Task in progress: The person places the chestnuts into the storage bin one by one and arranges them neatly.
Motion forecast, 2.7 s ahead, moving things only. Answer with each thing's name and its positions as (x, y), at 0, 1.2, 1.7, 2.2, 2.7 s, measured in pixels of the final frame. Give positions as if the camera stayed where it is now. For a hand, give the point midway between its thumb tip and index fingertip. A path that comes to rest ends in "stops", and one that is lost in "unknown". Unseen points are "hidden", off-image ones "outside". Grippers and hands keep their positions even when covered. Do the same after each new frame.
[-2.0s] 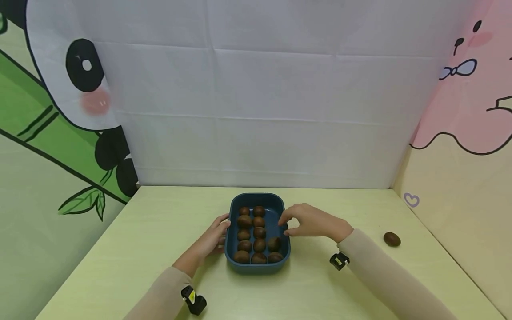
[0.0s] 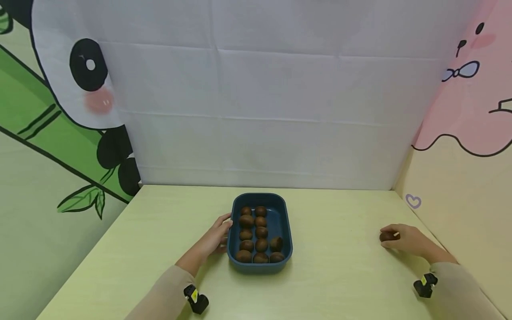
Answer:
brown chestnut: (388, 236) (287, 216) (275, 222) (273, 227) (274, 227)
right hand: (372, 236) (275, 220) (264, 225) (263, 230) (264, 231)

